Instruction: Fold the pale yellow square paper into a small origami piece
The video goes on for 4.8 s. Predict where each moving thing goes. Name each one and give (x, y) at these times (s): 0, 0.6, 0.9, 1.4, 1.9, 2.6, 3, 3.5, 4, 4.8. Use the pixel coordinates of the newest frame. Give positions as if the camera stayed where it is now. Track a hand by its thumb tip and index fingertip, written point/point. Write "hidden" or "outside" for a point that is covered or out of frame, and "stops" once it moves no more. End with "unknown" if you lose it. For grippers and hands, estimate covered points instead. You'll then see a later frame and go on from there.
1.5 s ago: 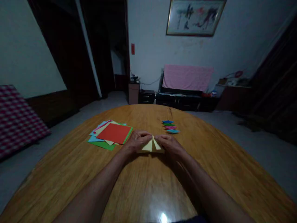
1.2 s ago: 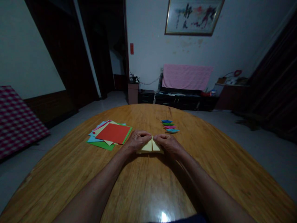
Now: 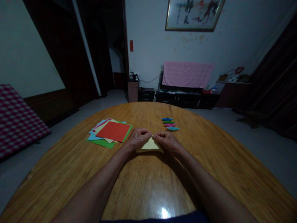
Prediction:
pale yellow folded paper: (151, 144) (151, 142) (150, 142) (150, 143) (149, 144) (152, 146) (152, 149) stops
left hand: (151, 135)/(151, 139) (150, 133)/(150, 136) (150, 133)/(150, 136) (150, 133)/(150, 136) (150, 134)/(151, 137) (151, 137)/(152, 139) (151, 138)/(151, 141) (152, 140)/(151, 142) (152, 140)/(151, 142) (149, 143)/(152, 143)
right hand: (153, 137)/(154, 140) (153, 136)/(156, 144) (153, 137)/(158, 145) (153, 137)/(154, 143) (152, 140)/(154, 146) (153, 142)/(154, 147) (155, 144)/(156, 148) (156, 144)/(155, 146) (157, 145)/(155, 149) (157, 147)/(154, 147)

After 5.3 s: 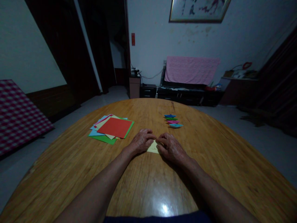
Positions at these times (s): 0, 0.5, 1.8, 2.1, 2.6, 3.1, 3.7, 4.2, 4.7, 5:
right hand: (159, 145)/(156, 144) (158, 145)/(155, 143) (162, 145)/(156, 145) (161, 146)/(156, 147) (160, 147)/(157, 148) (161, 152)/(157, 149) (163, 145)/(160, 145) (162, 151)/(159, 149) unknown

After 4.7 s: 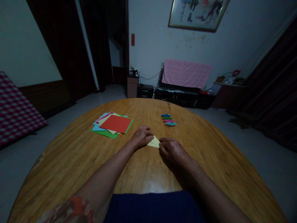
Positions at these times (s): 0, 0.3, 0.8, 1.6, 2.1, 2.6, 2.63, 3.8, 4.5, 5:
left hand: (152, 137)/(153, 135) (153, 137)/(154, 135) (148, 135)/(151, 134) (150, 138)/(155, 135) (150, 138)/(155, 136) (150, 141)/(154, 135) (149, 142)/(153, 136) (151, 141)/(153, 141) (153, 141)/(152, 142) (149, 141)/(152, 139)

